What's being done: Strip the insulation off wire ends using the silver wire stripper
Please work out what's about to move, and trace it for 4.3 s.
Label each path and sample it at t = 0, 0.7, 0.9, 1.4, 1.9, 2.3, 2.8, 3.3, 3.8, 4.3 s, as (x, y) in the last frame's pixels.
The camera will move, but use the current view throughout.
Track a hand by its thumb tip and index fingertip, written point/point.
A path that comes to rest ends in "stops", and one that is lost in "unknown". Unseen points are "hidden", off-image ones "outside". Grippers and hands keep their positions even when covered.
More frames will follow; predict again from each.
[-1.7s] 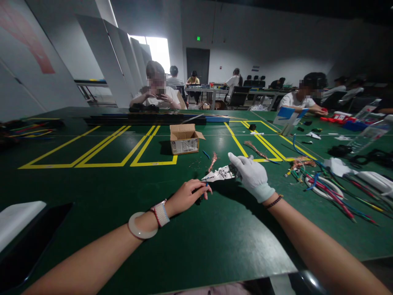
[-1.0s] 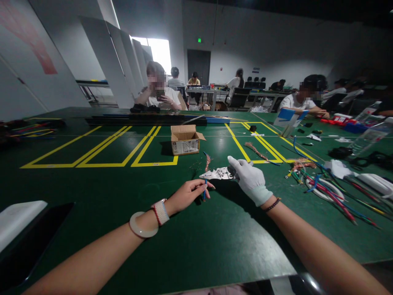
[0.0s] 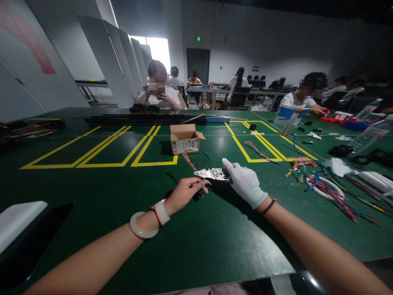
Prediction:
silver wire stripper: (217, 174) (218, 174) (218, 174) (219, 175) (221, 173) (225, 172) (229, 174) stops
blue wire with exposed copper strands: (200, 177) (201, 179) (201, 179) (202, 180) (204, 178) (206, 180) (208, 184) stops
left hand: (207, 182)/(210, 188) (210, 186)/(211, 194) (209, 186)/(212, 193) (209, 187)/(212, 192) (208, 187)/(212, 188) (206, 182)/(207, 187) (207, 186)/(209, 193) (209, 189)/(211, 193) (208, 190)/(210, 187) (205, 186)/(210, 184)
right hand: (231, 173)/(224, 160) (231, 171)/(224, 158) (232, 170)/(225, 158) (232, 169)/(224, 158) (235, 168)/(227, 158) (241, 166)/(231, 155) (245, 165)/(233, 153) (246, 165)/(234, 154) (246, 166)/(234, 154) (244, 168)/(232, 155)

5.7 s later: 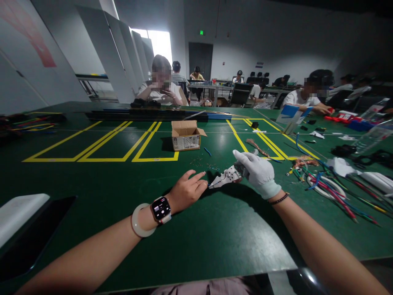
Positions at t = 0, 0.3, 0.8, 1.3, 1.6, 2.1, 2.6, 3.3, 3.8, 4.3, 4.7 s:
blue wire with exposed copper strands: (210, 187) (210, 187) (210, 186) (209, 186) (209, 185) (210, 184) (210, 182) (211, 185) (211, 185) (210, 181) (208, 179)
left hand: (204, 185)/(207, 186) (203, 185)/(206, 186) (203, 185)/(206, 185) (205, 185)/(208, 184) (205, 184)/(208, 182) (207, 186)/(209, 184) (212, 186)/(214, 191) (211, 186)/(213, 192) (211, 186)/(213, 192) (212, 185)/(211, 189) (211, 183)/(209, 187)

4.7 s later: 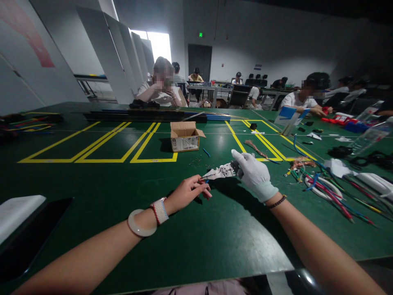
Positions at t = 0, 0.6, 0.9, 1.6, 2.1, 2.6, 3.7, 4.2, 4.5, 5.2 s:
blue wire with exposed copper strands: (207, 180) (208, 178) (210, 179) (201, 170) (203, 172) (200, 171) (202, 173) stops
left hand: (209, 185)/(208, 188) (206, 186)/(205, 190) (206, 187)/(205, 190) (205, 178)/(200, 179) (209, 181)/(203, 181) (207, 180)/(202, 181) (209, 184)/(211, 184) stops
right hand: (242, 167)/(233, 152) (239, 174)/(229, 152) (242, 169)/(232, 150) (242, 168)/(243, 145) (234, 174)/(232, 153) (232, 174)/(229, 161) (236, 173)/(231, 157) stops

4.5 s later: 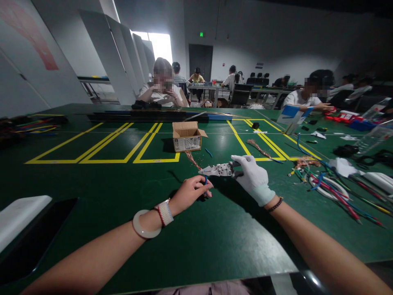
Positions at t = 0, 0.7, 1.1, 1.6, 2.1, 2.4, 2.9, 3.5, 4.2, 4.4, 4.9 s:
silver wire stripper: (223, 170) (224, 169) (226, 168) (228, 168) (230, 168) (231, 168) (231, 169) (232, 172) (227, 171) (229, 169) (225, 173)
blue wire with exposed copper strands: (204, 175) (205, 174) (207, 174) (210, 175) (212, 176) (212, 177) (212, 178) (214, 184) (208, 172) (209, 169) (208, 172)
left hand: (213, 185)/(211, 186) (214, 185)/(212, 186) (214, 185)/(213, 188) (214, 186)/(215, 189) (212, 185)/(216, 187) (211, 183)/(217, 185) (209, 183)/(212, 187) (206, 183)/(212, 183) (204, 178)/(208, 178) (205, 177)/(206, 175) (199, 177)/(204, 176)
right hand: (239, 172)/(233, 158) (240, 172)/(235, 156) (241, 171)/(235, 157) (244, 170)/(236, 155) (247, 170)/(237, 155) (248, 167)/(239, 152) (249, 165)/(241, 153) (250, 170)/(237, 158) (239, 174)/(231, 166) (239, 173)/(234, 168) (238, 176)/(232, 170)

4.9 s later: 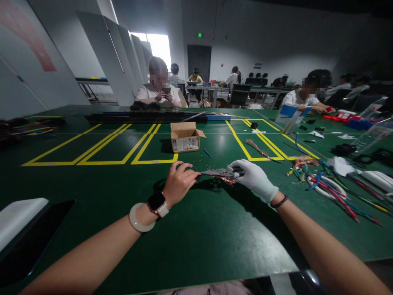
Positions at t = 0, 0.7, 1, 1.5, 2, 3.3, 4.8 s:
silver wire stripper: (223, 173) (224, 172) (235, 159) (225, 166) (223, 169) (221, 171) (221, 173)
left hand: (197, 178)/(202, 176) (199, 179)/(206, 178) (202, 180)/(203, 179) (208, 184)/(204, 186) (209, 186)/(206, 186) (211, 185)/(210, 185) (211, 187)/(210, 188)
right hand: (236, 176)/(230, 170) (239, 172)/(230, 155) (243, 165)/(241, 147) (240, 172)/(234, 153) (237, 174)/(230, 160) (234, 175)/(228, 161) (234, 175)/(227, 163)

